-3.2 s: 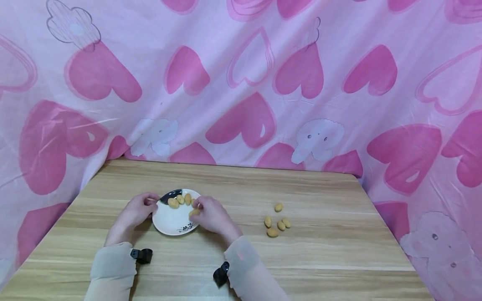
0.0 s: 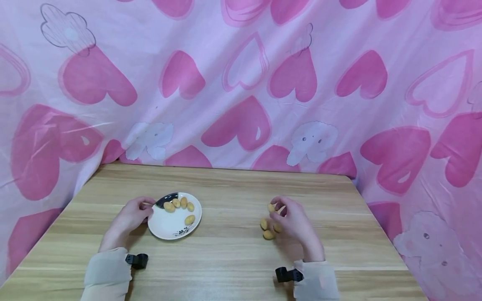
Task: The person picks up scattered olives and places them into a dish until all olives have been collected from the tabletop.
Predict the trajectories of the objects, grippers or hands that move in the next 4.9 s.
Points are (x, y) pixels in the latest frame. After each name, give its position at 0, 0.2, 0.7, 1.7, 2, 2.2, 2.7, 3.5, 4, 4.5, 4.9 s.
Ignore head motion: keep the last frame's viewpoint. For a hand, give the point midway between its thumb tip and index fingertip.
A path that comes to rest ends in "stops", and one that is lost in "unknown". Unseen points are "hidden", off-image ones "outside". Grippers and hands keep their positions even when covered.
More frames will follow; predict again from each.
yellow olive: (272, 207) (260, 207) (218, 214) (168, 214) (162, 217) stops
right hand: (272, 212) (259, 211) (217, 219) (167, 217) (160, 220) (161, 218) (158, 211) (230, 208) (275, 207) (275, 211) (276, 216)

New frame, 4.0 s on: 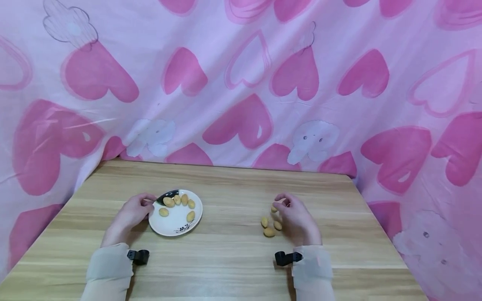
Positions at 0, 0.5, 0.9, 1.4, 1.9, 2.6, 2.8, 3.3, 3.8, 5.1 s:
yellow olive: (274, 208) (275, 207) (277, 211) (275, 207) (264, 201) (227, 210) (214, 218) (181, 217) (164, 213) (164, 208)
right hand: (276, 206) (276, 209) (276, 214) (274, 211) (263, 204) (224, 214) (211, 221) (178, 222) (158, 219) (173, 208)

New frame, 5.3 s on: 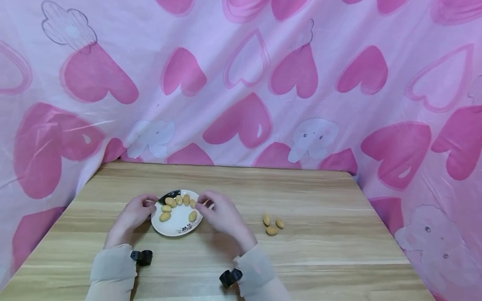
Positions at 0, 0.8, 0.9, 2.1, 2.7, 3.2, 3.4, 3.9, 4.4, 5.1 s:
yellow olive: (279, 223) hidden hidden (277, 222) (262, 217) (220, 223) (204, 219) (183, 211) (175, 211) (176, 212)
right hand: (194, 207) (270, 208) (273, 210) (278, 225) (261, 220) (218, 226) (202, 222) (179, 213) (172, 212) (179, 213)

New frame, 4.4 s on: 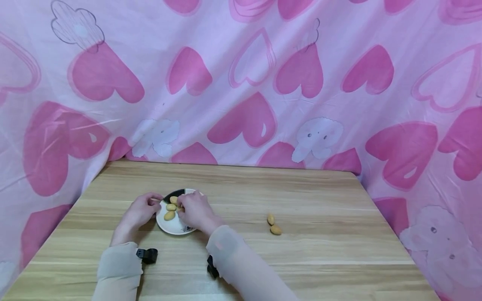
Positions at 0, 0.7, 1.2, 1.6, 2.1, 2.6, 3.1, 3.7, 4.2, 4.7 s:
yellow olive: (276, 230) (276, 230) (276, 230) (276, 230) (276, 230) (275, 229) (276, 229) (273, 224) (252, 221) (213, 220)
right hand: (177, 211) (184, 211) (211, 213) (246, 212) (276, 222) (279, 232) (278, 234) (274, 228) (251, 226) (212, 226)

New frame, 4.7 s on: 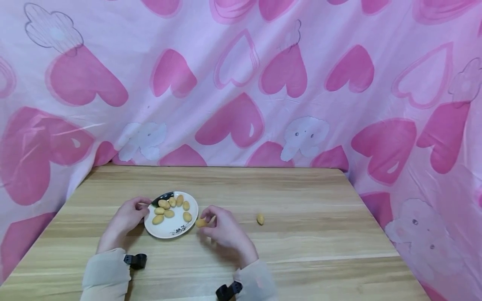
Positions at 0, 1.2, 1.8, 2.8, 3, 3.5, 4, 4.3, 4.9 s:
yellow olive: (201, 222) (162, 225) stops
right hand: (200, 228) (162, 229) (157, 222) (227, 200) (241, 201) (260, 212) (264, 216) (262, 219) (259, 220)

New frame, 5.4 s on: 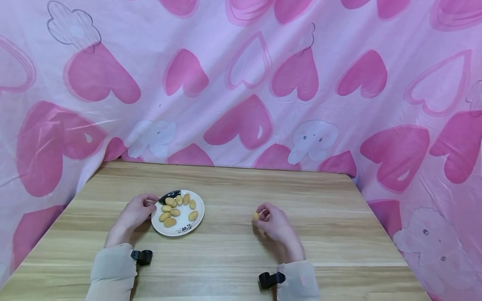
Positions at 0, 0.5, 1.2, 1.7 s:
yellow olive: (256, 217) (234, 219) (191, 224) (180, 215)
right hand: (256, 220) (233, 224) (190, 229) (179, 218)

